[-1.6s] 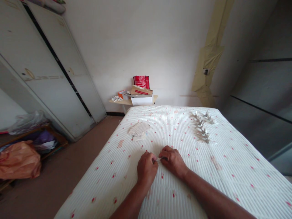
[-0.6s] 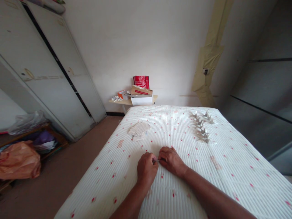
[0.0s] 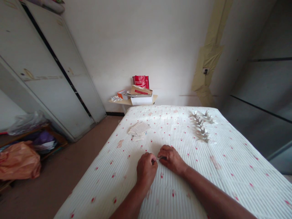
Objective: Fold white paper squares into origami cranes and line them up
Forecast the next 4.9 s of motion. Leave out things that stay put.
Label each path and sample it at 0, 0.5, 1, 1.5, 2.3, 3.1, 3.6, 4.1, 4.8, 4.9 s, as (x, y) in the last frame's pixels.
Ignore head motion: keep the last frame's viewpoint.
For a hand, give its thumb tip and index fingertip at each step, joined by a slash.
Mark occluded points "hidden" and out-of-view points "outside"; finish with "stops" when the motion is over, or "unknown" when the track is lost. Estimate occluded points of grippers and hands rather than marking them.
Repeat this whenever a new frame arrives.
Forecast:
partly folded white paper crane: (158, 159) (158, 160) (159, 159) (156, 151) (157, 154) (156, 154) (156, 152) (156, 152) (154, 155) (154, 155)
left hand: (152, 162)/(155, 162) (155, 161)/(157, 162) (155, 161)/(157, 161) (154, 153)/(154, 155) (157, 156)/(157, 157) (156, 155)/(156, 157) (157, 156)/(155, 159) (158, 156)/(156, 158) stops
right hand: (162, 159)/(158, 159) (162, 158)/(160, 160) (162, 158)/(160, 159) (161, 152)/(159, 151) (159, 154)/(159, 159) (158, 153)/(160, 156) (160, 156)/(159, 159) stops

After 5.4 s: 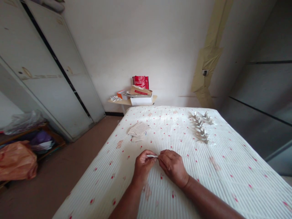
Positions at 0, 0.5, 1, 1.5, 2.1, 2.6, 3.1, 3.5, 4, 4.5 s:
partly folded white paper crane: (153, 156) (156, 162) (158, 167) (159, 167) (158, 160) (160, 161) (158, 155) (157, 155) (157, 156) (157, 158)
left hand: (157, 158)/(155, 157) (158, 162)/(158, 163) (157, 163)/(162, 167) (156, 163)/(160, 167) (156, 162)/(159, 162) (156, 161)/(161, 162) (156, 159)/(158, 160) (156, 159)/(157, 161) (158, 157)/(158, 157) (156, 158)/(155, 152)
right hand: (161, 158)/(158, 161) (163, 161)/(158, 161) (164, 164)/(158, 161) (163, 164)/(160, 164) (163, 161)/(159, 161) (164, 161)/(161, 163) (162, 158)/(161, 161) (161, 159)/(161, 163) stops

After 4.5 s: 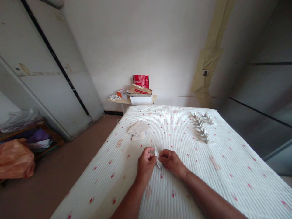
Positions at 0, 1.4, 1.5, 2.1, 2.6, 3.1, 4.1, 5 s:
left hand: (156, 157)/(155, 152) (155, 162)/(160, 160) (155, 162)/(159, 161) (154, 161)/(159, 162) (158, 160)/(160, 164) (156, 163)/(162, 163) (154, 164)/(161, 163) (157, 155)/(158, 154)
right hand: (160, 158)/(161, 160) (162, 161)/(162, 161) (162, 161)/(162, 161) (162, 161)/(161, 162) (164, 160)/(161, 163) (164, 164)/(164, 171) (165, 168)/(163, 174) (163, 172)/(165, 177)

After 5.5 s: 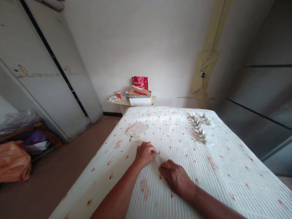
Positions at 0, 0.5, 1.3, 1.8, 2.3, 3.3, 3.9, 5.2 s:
left hand: (154, 154)/(156, 154) (151, 150)/(154, 152) (152, 153)/(154, 151) (155, 158)/(157, 156) (155, 157)/(157, 156) (155, 157)/(157, 156) (151, 163)/(160, 156) (157, 156)/(160, 158)
right hand: (161, 172)/(164, 179) (161, 172)/(164, 178) (162, 172)/(164, 178) (162, 171)/(161, 173) (169, 181)/(160, 180) (167, 177)/(163, 180) (169, 164)/(162, 163) (167, 159)/(166, 156)

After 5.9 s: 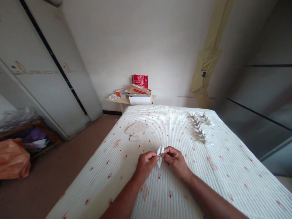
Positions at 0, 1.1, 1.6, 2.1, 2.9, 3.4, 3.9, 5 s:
partly folded white paper crane: (160, 156) (160, 154) (157, 153) (156, 152) (155, 152) (158, 157) stops
left hand: (158, 157)/(158, 162) (158, 155)/(159, 159) (157, 154)/(157, 154) (155, 153)/(153, 146) (154, 152)/(152, 144) (154, 155)/(156, 153) (155, 156)/(157, 153) (157, 158)/(158, 154)
right hand: (161, 154)/(164, 157) (161, 151)/(163, 154) (161, 151)/(162, 147) (157, 158)/(160, 153) (161, 154)/(161, 152) (162, 158)/(156, 155) (163, 159)/(156, 157) (164, 156)/(158, 156)

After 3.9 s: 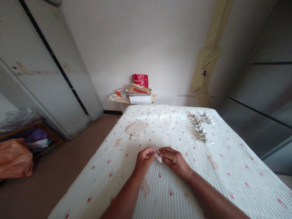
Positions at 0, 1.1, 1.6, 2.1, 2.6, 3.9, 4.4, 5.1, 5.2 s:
left hand: (156, 155)/(157, 152) (157, 157)/(159, 153) (155, 158)/(160, 156) (157, 160)/(157, 164) (156, 159)/(158, 161) (158, 160)/(158, 165) stops
right hand: (163, 158)/(157, 155) (164, 155)/(159, 155) (163, 157)/(158, 157) (163, 160)/(161, 163) (164, 160)/(160, 160) (160, 162)/(160, 162) (159, 162)/(158, 162) (161, 151)/(158, 151) (161, 151)/(160, 152)

